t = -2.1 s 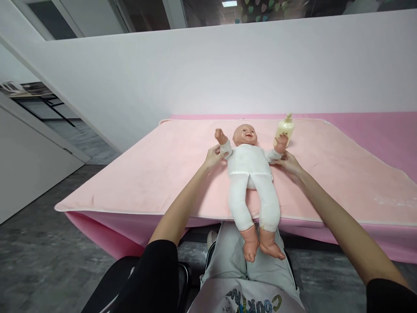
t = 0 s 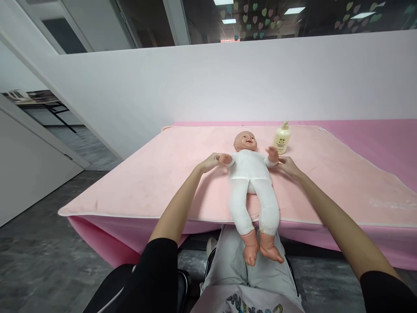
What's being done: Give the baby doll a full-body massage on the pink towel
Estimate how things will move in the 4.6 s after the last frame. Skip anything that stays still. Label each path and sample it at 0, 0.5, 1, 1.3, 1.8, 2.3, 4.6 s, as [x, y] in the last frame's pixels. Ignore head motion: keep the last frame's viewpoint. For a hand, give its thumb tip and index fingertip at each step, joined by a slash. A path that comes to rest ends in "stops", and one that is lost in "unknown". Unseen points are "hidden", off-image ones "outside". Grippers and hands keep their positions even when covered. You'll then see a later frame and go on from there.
left hand: [228, 165]/[231, 159] [234, 154]/[231, 154] [231, 152]/[231, 145] [224, 169]/[233, 167] [225, 168]/[231, 163] unknown
right hand: [271, 163]/[268, 161] [262, 152]/[261, 156] [269, 155]/[268, 150] [273, 171]/[275, 171] [272, 169]/[271, 166] [264, 153]/[265, 157] [285, 157]/[285, 154]

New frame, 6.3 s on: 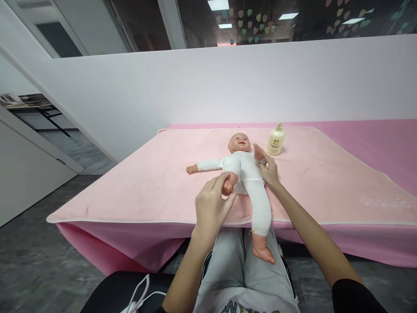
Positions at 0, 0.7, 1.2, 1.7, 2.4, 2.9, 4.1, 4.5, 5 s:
left hand: [230, 186]/[230, 174] [220, 217]/[218, 201] [228, 198]/[230, 191] [228, 190]/[229, 183] [226, 222]/[230, 211] [227, 207]/[230, 200] [236, 190]/[239, 186] [215, 238]/[220, 230] [210, 181]/[218, 183]
right hand: [260, 162]/[258, 150] [267, 158]/[270, 152] [261, 161]/[261, 153] [258, 164]/[257, 156] [266, 160]/[268, 156] [264, 161]/[266, 155] [255, 168]/[252, 158] [279, 166]/[279, 163] [270, 244]/[273, 235]

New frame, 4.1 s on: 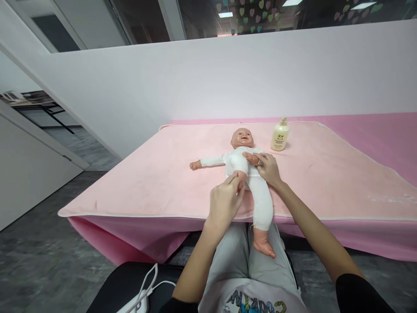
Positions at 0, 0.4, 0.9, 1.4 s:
left hand: [240, 186]/[243, 182] [219, 234]/[224, 226] [214, 178]/[221, 180] [214, 154]/[213, 154]
right hand: [258, 164]/[255, 154] [282, 162]/[283, 159] [273, 239]/[277, 231] [273, 212]/[279, 206]

